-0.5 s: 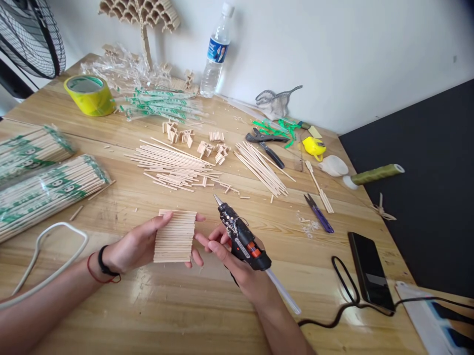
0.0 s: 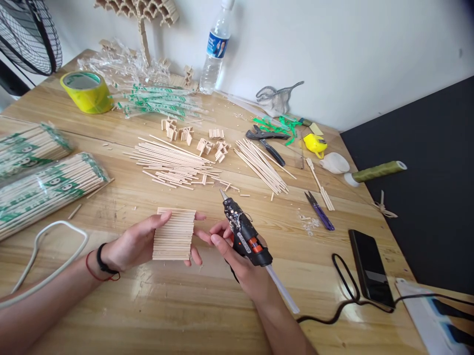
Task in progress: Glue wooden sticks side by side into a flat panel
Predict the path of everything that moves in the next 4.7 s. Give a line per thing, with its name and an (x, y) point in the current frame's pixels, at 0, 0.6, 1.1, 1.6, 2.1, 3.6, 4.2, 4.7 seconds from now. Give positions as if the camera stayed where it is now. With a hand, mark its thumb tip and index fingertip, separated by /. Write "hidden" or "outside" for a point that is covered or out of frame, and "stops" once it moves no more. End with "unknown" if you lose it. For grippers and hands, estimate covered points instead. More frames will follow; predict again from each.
black hot glue gun: (246, 233) (242, 233) (246, 233) (249, 233) (245, 234) (244, 234) (232, 239) (257, 231)
left hand: (174, 211)/(207, 224) (179, 236)/(204, 262) (185, 247)/(205, 266) (175, 230)/(207, 231) (175, 231)/(208, 236) (165, 262)/(200, 220) (184, 275)/(209, 231) (184, 268)/(201, 217)
right hand: (213, 234)/(222, 241) (209, 235)/(221, 242) (214, 236)/(224, 241) (218, 233)/(224, 239) (213, 239)/(217, 239) (211, 234)/(219, 239) (206, 236)/(212, 239) (224, 225)/(233, 233)

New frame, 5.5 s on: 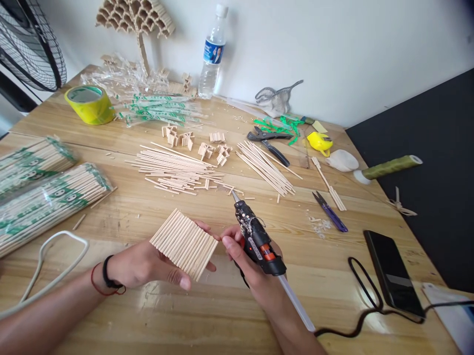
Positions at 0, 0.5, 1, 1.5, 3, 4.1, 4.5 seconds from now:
flat panel of wooden sticks: (184, 244) (185, 253) (186, 254) (186, 252) (181, 245) (179, 249) (186, 225)
black hot glue gun: (258, 239) (249, 241) (249, 245) (250, 254) (263, 233) (253, 249) (263, 243)
left hand: (190, 290)/(207, 231) (189, 303)/(213, 242) (194, 298)/(216, 247) (194, 296)/(217, 245) (186, 291)/(203, 234) (183, 299)/(206, 246) (191, 259)/(198, 215)
right hand: (225, 236)/(232, 247) (215, 245)/(226, 248) (215, 248)/(224, 252) (216, 245)/(221, 251) (236, 229)/(231, 238) (231, 251)/(228, 264) (245, 258)/(237, 264)

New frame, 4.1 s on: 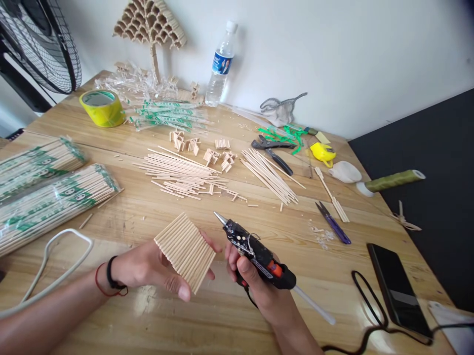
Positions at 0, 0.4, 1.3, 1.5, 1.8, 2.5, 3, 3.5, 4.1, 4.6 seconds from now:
flat panel of wooden sticks: (185, 251) (192, 228) (186, 231) (187, 232) (187, 232) (188, 233) (187, 234) (188, 235) stops
black hot glue gun: (258, 256) (269, 251) (251, 273) (251, 275) (251, 277) (253, 278) (252, 277) (254, 274) (258, 269) (259, 268)
left hand: (190, 302)/(211, 251) (196, 263)/(204, 219) (182, 245)/(200, 214) (181, 246)/(200, 216) (180, 246)/(200, 217) (181, 249)/(199, 218) (180, 249)/(199, 218) (180, 250)/(200, 220) stops
right hand: (237, 257)/(233, 270) (251, 264)/(242, 270) (224, 280)/(229, 285) (223, 283)/(227, 288) (224, 283)/(229, 292) (222, 285)/(230, 293) (226, 285)/(226, 268) (225, 278)/(232, 289) (230, 272)/(232, 259) (231, 269)/(231, 277)

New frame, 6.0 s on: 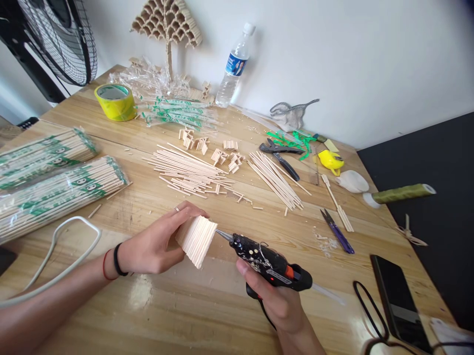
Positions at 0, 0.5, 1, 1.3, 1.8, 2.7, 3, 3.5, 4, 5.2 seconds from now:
flat panel of wooden sticks: (196, 240) (197, 240) (196, 239) (195, 239) (199, 247) (195, 230) (198, 233) (199, 234) stops
black hot glue gun: (270, 263) (272, 263) (268, 250) (277, 233) (210, 183) (269, 222) (263, 230) (267, 239) (264, 240) (259, 241)
short wooden stick: hidden hidden hidden hidden hidden (234, 226) (226, 229) (227, 230) (227, 232) (225, 238)
left hand: (190, 246)/(211, 225) (185, 248)/(211, 228) (186, 249)/(210, 227) (181, 255)/(208, 229) (182, 266)/(210, 236) (181, 244)/(207, 212) (179, 243)/(208, 216) (181, 243)/(209, 216) stops
right hand: (238, 259)/(243, 275) (238, 259)/(239, 265) (240, 242)/(243, 257) (250, 228)/(249, 232) (199, 195)/(204, 193) (238, 225)/(241, 233) (233, 229)/(234, 234) (234, 232)/(236, 237) (233, 234)/(233, 238) (227, 236)/(230, 242)

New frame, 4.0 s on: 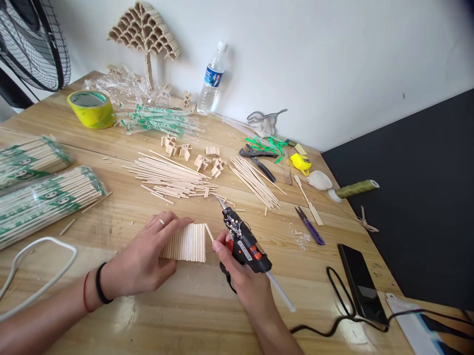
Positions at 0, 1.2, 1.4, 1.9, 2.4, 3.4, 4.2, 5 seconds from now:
black hot glue gun: (245, 242) (240, 243) (238, 244) (250, 245) (244, 253) (229, 262) (227, 260) (225, 257)
short wooden stick: (211, 237) (209, 243) (207, 244) (208, 244) (209, 245) (198, 249) stops
left hand: (167, 254)/(195, 222) (168, 255)/(195, 225) (168, 256)/(195, 225) (168, 257)/(194, 225) (169, 257)/(196, 226) (190, 268)/(200, 230) stops
right hand: (216, 239)/(217, 242) (210, 241)/(214, 247) (209, 242)/(213, 247) (213, 251)/(216, 225) (204, 262)/(210, 223) (194, 273)/(205, 243) (196, 269)/(207, 251) (195, 265)/(209, 252)

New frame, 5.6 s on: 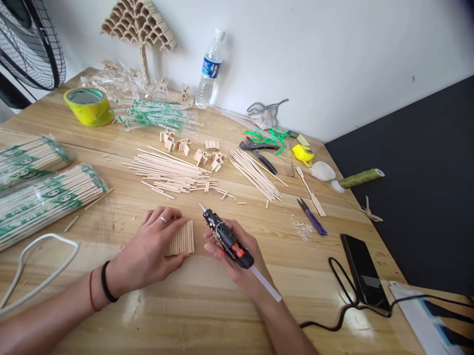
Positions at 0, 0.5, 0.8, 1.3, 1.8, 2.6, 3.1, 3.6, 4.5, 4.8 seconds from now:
flat panel of wooden sticks: (178, 239) (176, 236) (176, 236) (173, 232) (168, 236) (168, 236) (168, 236) (171, 237) (173, 226) (173, 221)
black hot glue gun: (227, 239) (224, 231) (221, 234) (215, 236) (219, 231) (220, 233) (224, 230) (230, 229) (238, 231) (238, 239)
short wooden stick: (193, 237) (192, 235) (191, 235) (189, 233) (187, 235) (187, 235) (187, 235) (188, 236) (189, 223) (189, 218)
left hand: (185, 247)/(192, 221) (185, 244)/(191, 222) (186, 243)/(193, 224) (185, 242)/(194, 220) (183, 260)/(186, 225) (185, 262)/(186, 226) (185, 260)/(186, 225) (181, 250)/(187, 223) (185, 240)/(186, 208) (178, 233)/(185, 202)
right hand: (204, 244)/(209, 232) (210, 236)/(202, 226) (205, 240)/(200, 231) (201, 246)/(197, 237) (201, 240)/(194, 231) (204, 246)/(193, 236) (212, 241)/(195, 239) (218, 236)/(204, 233) (217, 233)/(221, 238) (216, 244)/(220, 252)

